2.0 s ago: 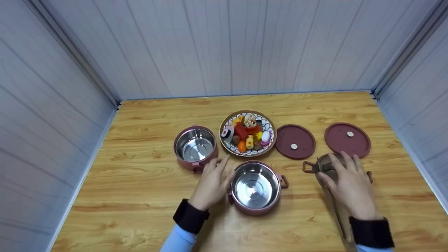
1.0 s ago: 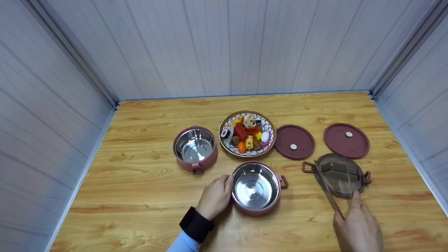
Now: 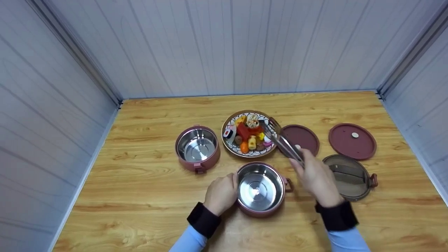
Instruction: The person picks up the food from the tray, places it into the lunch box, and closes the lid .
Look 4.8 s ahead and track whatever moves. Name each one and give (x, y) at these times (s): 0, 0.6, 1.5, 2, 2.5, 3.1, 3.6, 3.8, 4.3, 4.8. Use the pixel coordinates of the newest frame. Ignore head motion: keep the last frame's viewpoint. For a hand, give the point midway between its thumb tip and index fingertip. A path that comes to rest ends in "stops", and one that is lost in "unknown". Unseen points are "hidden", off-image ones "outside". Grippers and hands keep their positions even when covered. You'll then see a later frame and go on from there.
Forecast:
metal tongs: (288, 146) (263, 144) (274, 141) (291, 155) (290, 183) (288, 181) (302, 156) (291, 147) (279, 150) (276, 152)
dark red toy meat slice: (243, 132) (243, 132) (250, 128) (256, 139) (256, 176) stops
right hand: (293, 154) (271, 151) (283, 147) (303, 162) (303, 187) (298, 182) (315, 164) (303, 155) (287, 155) (284, 156)

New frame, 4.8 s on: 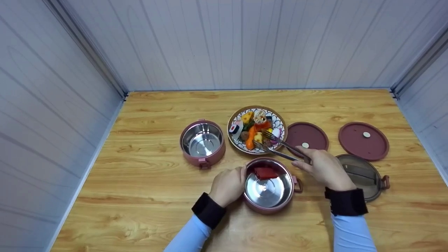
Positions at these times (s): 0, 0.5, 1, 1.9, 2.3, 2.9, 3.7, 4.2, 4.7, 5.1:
metal tongs: (284, 149) (285, 148) (288, 146) (297, 145) (301, 166) (290, 186) (284, 190) (310, 156) (284, 142) (281, 142)
yellow toy food roll with brown spots: (258, 139) (260, 137) (261, 133) (266, 129) (268, 151) (257, 177) (250, 183) stops
right hand: (292, 154) (293, 153) (296, 151) (305, 151) (317, 173) (303, 190) (295, 192) (313, 160) (292, 148) (287, 149)

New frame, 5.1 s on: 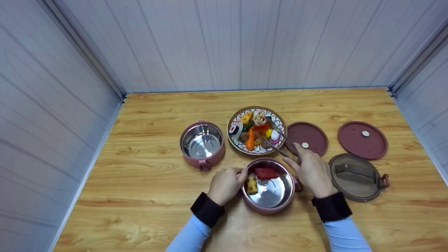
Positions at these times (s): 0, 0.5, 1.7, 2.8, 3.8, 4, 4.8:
metal tongs: (281, 143) (281, 144) (302, 165) (293, 187) (308, 139) (301, 140) (296, 143)
red-orange toy food strip: (262, 128) (263, 128) (267, 151) (263, 192) stops
right hand: (287, 150) (289, 150) (315, 171) (300, 188) (318, 147) (311, 146) (304, 148)

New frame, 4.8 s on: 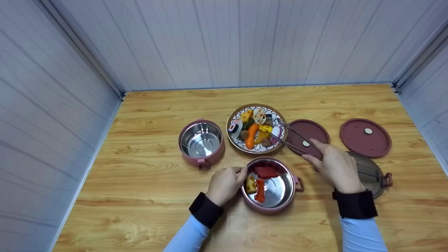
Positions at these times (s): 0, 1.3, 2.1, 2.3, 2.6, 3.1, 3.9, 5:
metal tongs: (296, 141) (295, 142) (296, 140) (296, 140) (305, 141) (307, 176) (299, 190) (302, 146)
pink and white toy sushi: (276, 133) (276, 133) (275, 131) (274, 130) (277, 126) (274, 169) (271, 189) (272, 192)
right hand: (305, 146) (305, 148) (306, 146) (306, 146) (314, 147) (323, 181) (313, 194) (312, 155)

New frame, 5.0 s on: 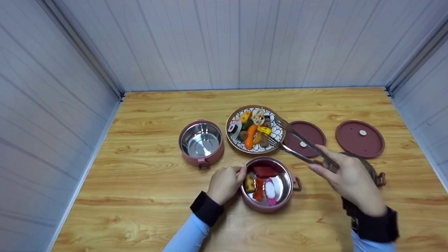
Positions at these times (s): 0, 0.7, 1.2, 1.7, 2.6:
metal tongs: (300, 146) (277, 148) (276, 148) (284, 147) (272, 133)
right hand: (310, 154) (283, 153) (286, 153) (291, 153) (283, 136)

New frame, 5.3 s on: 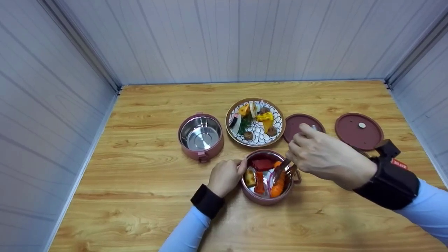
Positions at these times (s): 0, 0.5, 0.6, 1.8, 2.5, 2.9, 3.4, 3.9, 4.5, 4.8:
metal tongs: (282, 168) (277, 162) (278, 162) (320, 123) (291, 136) (292, 138) (292, 140) (296, 138) (305, 149) (307, 166)
brown toy meatball: (272, 131) (272, 131) (272, 131) (272, 131) (272, 131) (274, 131) (274, 133) (276, 130) (276, 140) (272, 162)
right hand: (298, 151) (283, 146) (282, 145) (326, 131) (304, 144) (301, 145) (301, 147) (305, 144) (321, 155) (322, 168)

